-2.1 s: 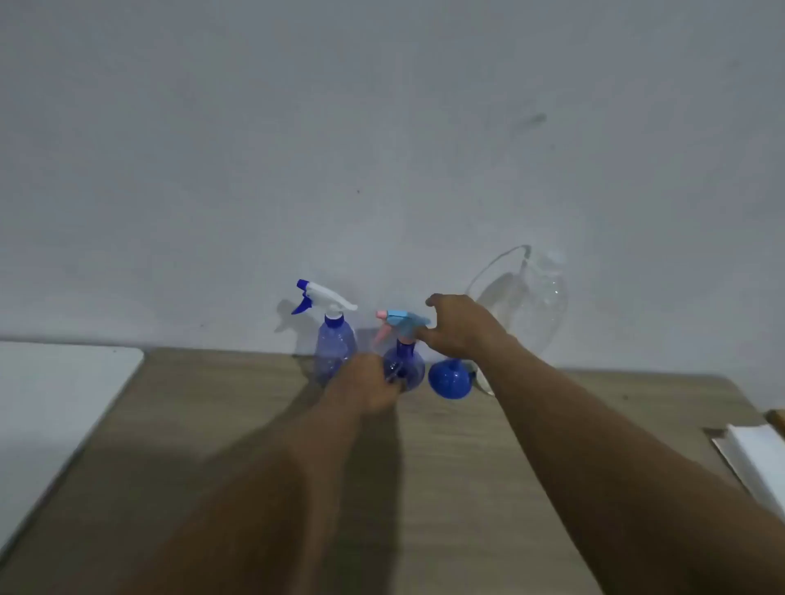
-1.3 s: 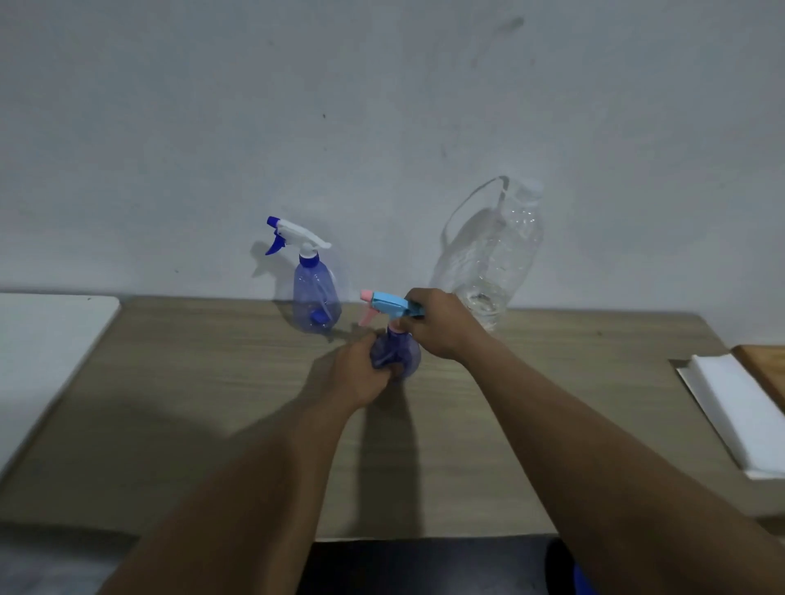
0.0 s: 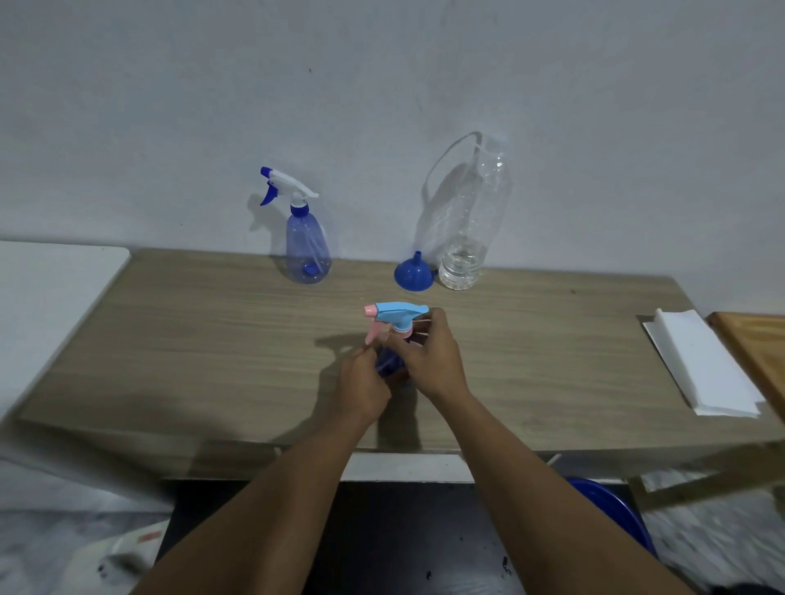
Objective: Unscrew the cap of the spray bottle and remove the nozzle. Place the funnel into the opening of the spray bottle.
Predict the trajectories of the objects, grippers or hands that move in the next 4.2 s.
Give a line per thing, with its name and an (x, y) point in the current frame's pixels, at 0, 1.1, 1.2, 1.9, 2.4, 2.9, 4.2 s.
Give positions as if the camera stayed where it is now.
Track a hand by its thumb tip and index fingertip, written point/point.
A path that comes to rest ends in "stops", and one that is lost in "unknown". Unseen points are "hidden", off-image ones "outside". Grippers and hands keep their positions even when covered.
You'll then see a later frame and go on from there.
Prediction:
round dark blue spray bottle: (390, 361) (388, 359) (388, 358) (397, 357) (396, 352) (394, 349) (390, 345)
light blue and pink spray nozzle: (396, 314) (402, 316) (403, 314) (410, 293) (476, 206) (455, 323) (457, 338)
left hand: (404, 370)/(393, 346) (395, 366)/(397, 347) (397, 366)/(399, 347) (401, 366)/(394, 347) (398, 364)/(398, 352) (396, 361)/(391, 343) (394, 354)/(384, 326)
right hand: (387, 332)/(407, 321) (392, 329)/(405, 312) (394, 325)/(403, 314) (408, 306)/(416, 272) (469, 227)/(488, 195) (464, 336)/(465, 322) (405, 280)/(425, 251)

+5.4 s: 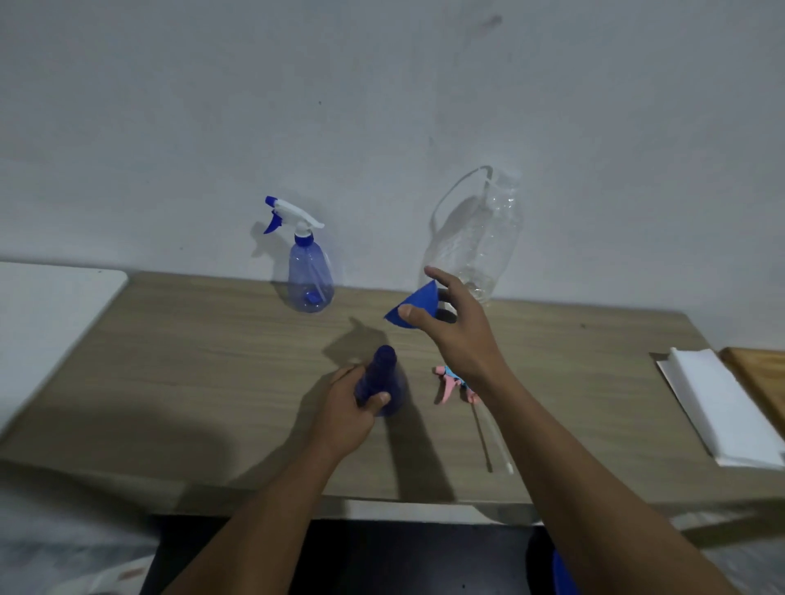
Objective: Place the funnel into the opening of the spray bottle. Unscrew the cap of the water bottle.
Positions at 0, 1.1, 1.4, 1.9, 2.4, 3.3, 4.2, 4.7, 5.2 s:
blue funnel: (416, 308) (383, 338) stops
clear plastic water bottle: (491, 239) (491, 239) (491, 239) (491, 239) (491, 239) (561, 309) (581, 330) stops
white bottle cap: (508, 179) (508, 179) (508, 179) (508, 179) (508, 179) (587, 227) (623, 258) (621, 255) (629, 254)
left hand: (382, 399)/(380, 379) (379, 397)/(370, 369) (376, 396)/(374, 368) (409, 424)/(400, 413) (505, 296)/(452, 256) (576, 347)/(517, 301) (624, 356)/(547, 304) (617, 353)/(544, 298) (616, 354)/(547, 299)
right hand: (403, 310)/(424, 270) (365, 366)/(401, 311) (366, 362)/(403, 311) (444, 308)/(460, 283) (492, 216)/(518, 159) (563, 271)/(588, 210) (618, 258)/(619, 253) stops

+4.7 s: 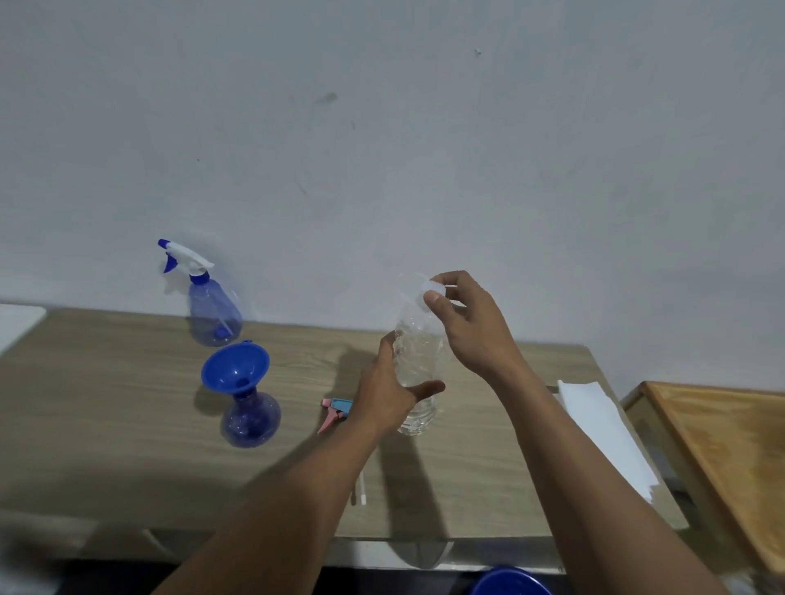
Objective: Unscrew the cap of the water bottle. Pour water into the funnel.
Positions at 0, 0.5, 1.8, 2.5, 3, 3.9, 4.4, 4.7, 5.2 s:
clear plastic water bottle: (420, 361) (423, 359) (418, 354) (418, 356) (416, 360) (397, 342) (351, 356) (341, 380) (350, 390)
white bottle cap: (432, 292) (439, 291) (466, 394) (431, 467) stops
left hand: (451, 383)/(401, 331) (452, 384)/(405, 332) (441, 383)/(397, 328) (439, 388)/(394, 334) (343, 379)/(320, 357) (259, 368)/(209, 342) (258, 375)/(206, 335) (254, 380)/(229, 350) (249, 388)/(232, 350)
right hand: (430, 289)/(431, 285) (430, 292)/(436, 286) (463, 401)/(466, 381) (428, 466)/(432, 454) (401, 345)/(460, 295) (371, 302)/(405, 248) (299, 312)/(304, 251) (284, 345)/(279, 285) (283, 360)/(268, 305)

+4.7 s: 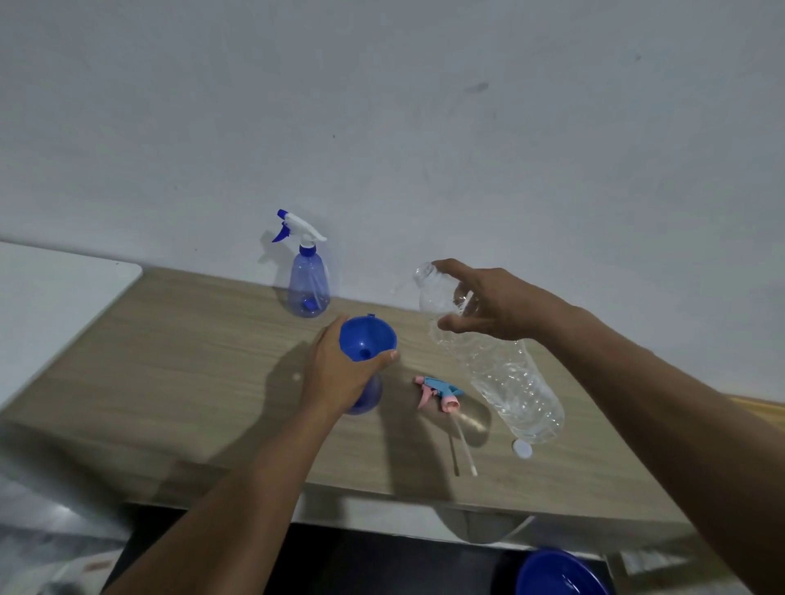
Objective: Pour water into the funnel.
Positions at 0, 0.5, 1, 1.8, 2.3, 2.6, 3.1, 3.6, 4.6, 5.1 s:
right hand: (437, 321)/(428, 264) (425, 335)/(406, 283) (424, 339)/(401, 289) (431, 344)/(402, 297) (432, 344)/(401, 298) (429, 343)/(398, 298) (431, 341)/(400, 298) (431, 344)/(399, 300) (435, 342)/(401, 299) (424, 339)/(398, 290)

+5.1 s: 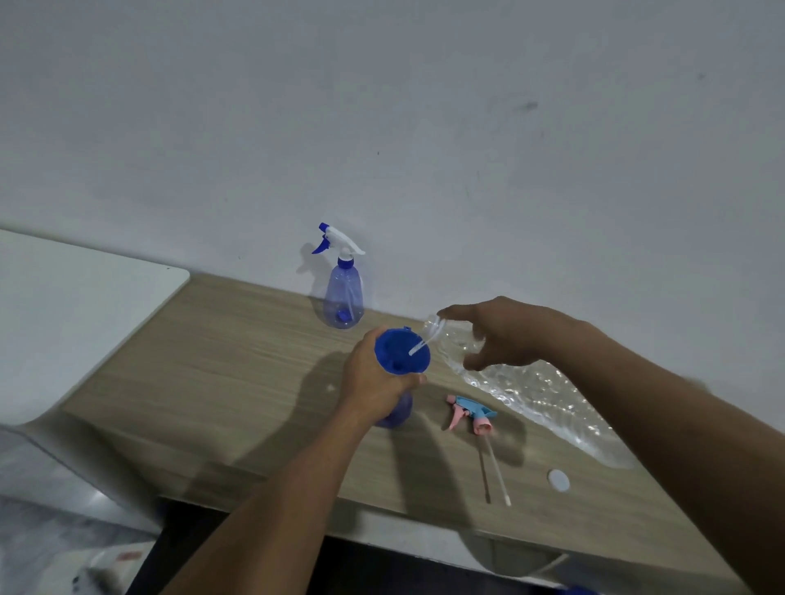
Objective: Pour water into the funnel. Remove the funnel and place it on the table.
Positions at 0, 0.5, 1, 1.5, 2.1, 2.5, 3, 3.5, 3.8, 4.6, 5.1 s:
round dark blue spray bottle: (395, 409) (395, 409) (395, 409) (395, 409) (391, 397) (391, 404) (386, 405) (385, 405) (385, 406) (385, 401) (374, 400)
blue funnel: (402, 352) (401, 352) (400, 351) (401, 350) (400, 350) (393, 351) (390, 355) (388, 356) (392, 359) (419, 329) (403, 347)
clear plastic water bottle: (530, 390) (504, 340) (494, 319) (490, 311) stops
left hand: (425, 380)/(402, 335) (424, 379)/(399, 335) (424, 378)/(399, 334) (428, 376)/(403, 332) (410, 403)/(372, 349) (404, 405)/(391, 388) (400, 411)/(386, 386) (399, 411)/(389, 387) (399, 414)/(390, 391) (398, 410)/(388, 389) (388, 413)/(381, 391)
right hand: (461, 359)/(436, 307) (481, 304)/(496, 248) (488, 294)/(517, 256) (481, 304)/(534, 250) (452, 331)/(478, 262) (373, 373)/(398, 311) (380, 388)/(385, 320) (378, 388)/(375, 325) (386, 390)/(376, 329) (407, 349)/(413, 303) (389, 355)/(408, 336)

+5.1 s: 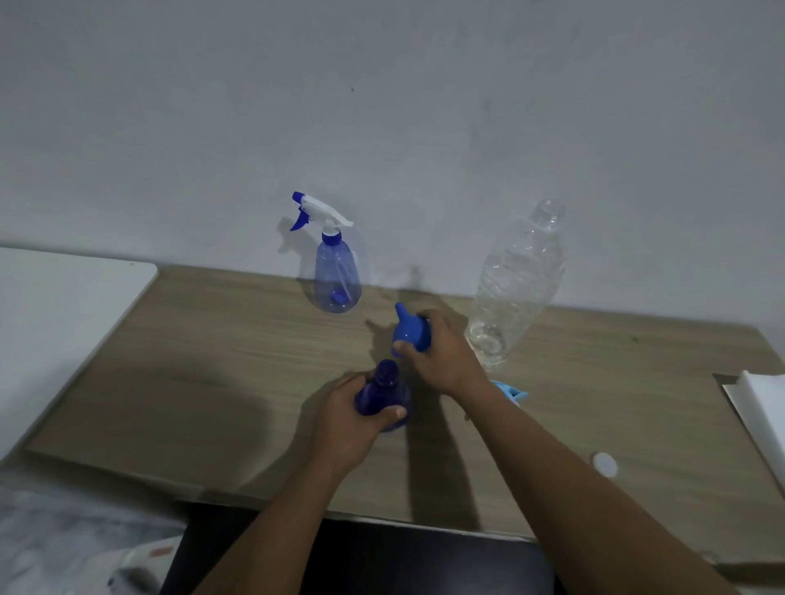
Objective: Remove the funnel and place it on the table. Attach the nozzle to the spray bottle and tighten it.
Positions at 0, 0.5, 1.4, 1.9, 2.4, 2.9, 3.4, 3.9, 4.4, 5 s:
round dark blue spray bottle: (384, 397) (386, 400) (404, 412) (402, 414) (401, 413) (400, 414) (396, 414) stops
light blue and pink spray nozzle: (508, 393) (508, 393) (495, 399) (449, 273) (397, 358) (384, 374) (392, 369) (406, 366) stops
blue funnel: (411, 330) (412, 352) (404, 354) stops
left hand: (402, 416)/(391, 390) (404, 415)/(392, 385) (421, 425)/(405, 392) (419, 425)/(402, 391) (420, 422)/(404, 393) (419, 420)/(405, 381) (416, 419)/(405, 391) (409, 424)/(404, 392) (404, 429)/(403, 397) (413, 425)/(404, 393)
right hand: (396, 345)/(416, 318) (429, 375)/(433, 352) (488, 402)/(499, 382) (442, 284)/(461, 233) (403, 356)/(408, 330) (402, 380)/(390, 344) (401, 383)/(400, 378) (393, 384)/(399, 377) (389, 384)/(410, 370) (401, 382)/(401, 374)

